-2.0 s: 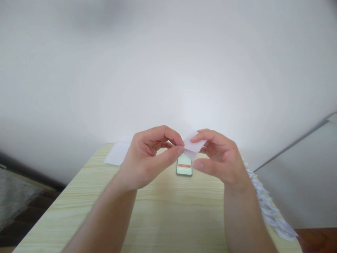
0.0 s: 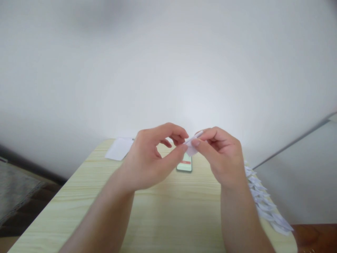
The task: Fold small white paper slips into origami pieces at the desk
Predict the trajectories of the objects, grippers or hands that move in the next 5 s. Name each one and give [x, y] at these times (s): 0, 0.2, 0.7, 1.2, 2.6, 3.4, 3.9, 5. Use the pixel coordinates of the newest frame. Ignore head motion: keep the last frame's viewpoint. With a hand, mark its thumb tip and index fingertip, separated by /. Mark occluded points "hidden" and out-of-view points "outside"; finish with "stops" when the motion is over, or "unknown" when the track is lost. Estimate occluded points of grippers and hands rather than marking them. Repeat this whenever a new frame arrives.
small folded white paper slip: [192, 144] [181, 182] [175, 227] [173, 231] [175, 229] [174, 234] [176, 233] outside
left hand: [184, 144]/[187, 140] [167, 156]/[171, 155] [164, 238]/[169, 239] [161, 243]/[170, 239] [163, 244]/[171, 237] [163, 243]/[170, 240] [163, 247]/[170, 242] outside
right hand: [193, 141]/[197, 143] [182, 178]/[184, 179] [179, 231]/[178, 231] [173, 234]/[175, 233] [175, 228]/[177, 232] [176, 227]/[177, 229] [186, 228]/[180, 227] outside

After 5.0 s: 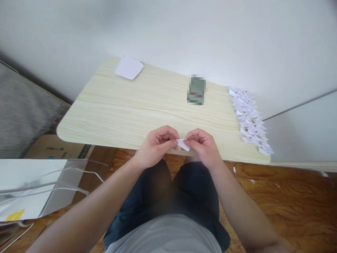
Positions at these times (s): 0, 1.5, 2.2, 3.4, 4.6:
small folded white paper slip: [183, 144] [185, 143] [183, 142] [179, 119] [180, 122]
left hand: [179, 142]/[178, 140] [182, 142]/[180, 148] [180, 139]/[180, 142] [176, 118]/[175, 119] [176, 117]/[177, 116]
right hand: [185, 141]/[187, 140] [185, 141]/[185, 141] [187, 138]/[187, 140] [184, 126]/[183, 114] [186, 125]/[183, 122]

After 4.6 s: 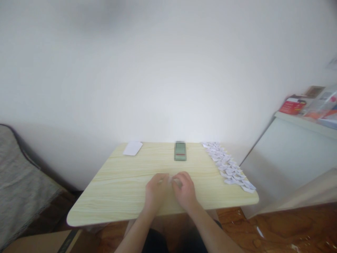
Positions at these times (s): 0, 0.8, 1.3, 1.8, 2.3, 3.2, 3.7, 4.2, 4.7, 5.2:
small folded white paper slip: [171, 180] [175, 184] [174, 184] [176, 182] [175, 182] [178, 181] [176, 190] [176, 194] stops
left hand: [168, 177]/[168, 176] [173, 182]/[173, 177] [172, 182]/[173, 180] [172, 182]/[173, 181] [174, 189]/[175, 182] [174, 183]/[173, 182] [174, 193]/[175, 194] [173, 196]/[173, 197] [173, 194]/[172, 196] [171, 194]/[171, 194]
right hand: [176, 181]/[173, 180] [175, 182]/[176, 186] [175, 182]/[176, 182] [176, 184]/[177, 176] [178, 182]/[178, 180] [176, 187]/[177, 181] [179, 193]/[177, 193] [180, 193]/[182, 196] [179, 193]/[184, 196] [180, 192]/[184, 194]

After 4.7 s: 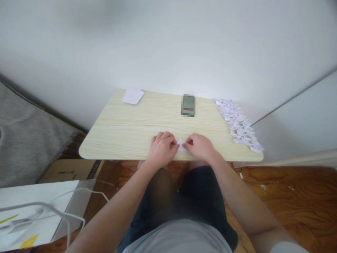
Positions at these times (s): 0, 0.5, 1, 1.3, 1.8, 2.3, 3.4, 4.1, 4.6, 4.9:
small folded white paper slip: [181, 145] [180, 146] [178, 146] [178, 152] [181, 160] [184, 156] [186, 167] [189, 169] [187, 165] [189, 169]
left hand: [177, 145]/[176, 146] [175, 145]/[175, 145] [174, 145]/[176, 146] [173, 150]/[178, 151] [174, 161]/[178, 162] [181, 156]/[179, 153] [173, 165]/[177, 169] [178, 183]/[185, 181] [179, 173]/[184, 168] [181, 173]/[186, 171]
right hand: [183, 144]/[188, 147] [185, 144]/[188, 146] [182, 145]/[183, 146] [181, 153]/[181, 151] [184, 161]/[182, 161] [187, 156]/[188, 155] [199, 165]/[196, 165] [193, 173]/[192, 160] [192, 167]/[191, 166] [194, 172]/[193, 172]

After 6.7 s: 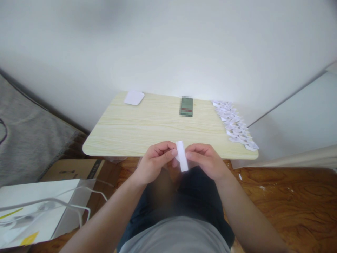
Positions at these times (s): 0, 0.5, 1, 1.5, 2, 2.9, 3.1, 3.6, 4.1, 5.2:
left hand: [177, 152]/[179, 154] [181, 156]/[180, 150] [181, 159]/[180, 152] [174, 150]/[173, 150] [179, 151]/[176, 154] [176, 146]/[173, 152] [176, 149]/[177, 145] [177, 155]/[181, 156] [178, 158]/[181, 162] [177, 153]/[177, 151]
right hand: [186, 155]/[184, 157] [185, 157]/[184, 156] [178, 157]/[182, 159] [182, 153]/[181, 148] [179, 158]/[180, 157] [182, 155]/[182, 157] [184, 151]/[185, 156] [184, 151]/[183, 154] [184, 155]/[186, 158] [184, 154]/[185, 155]

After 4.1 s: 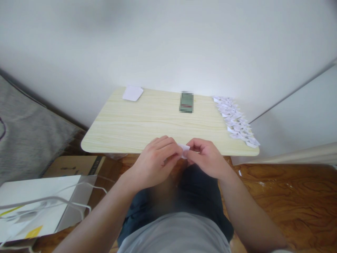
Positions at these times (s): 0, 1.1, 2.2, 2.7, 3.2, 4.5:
left hand: [177, 155]/[180, 159] [176, 150]/[176, 148] [177, 158]/[185, 154] [178, 155]/[179, 151] [178, 153]/[178, 147] [183, 140]/[182, 141]
right hand: [184, 153]/[186, 155] [184, 152]/[184, 152] [185, 152]/[185, 146] [186, 149]/[187, 146] [184, 151]/[186, 153] [188, 147]/[187, 140]

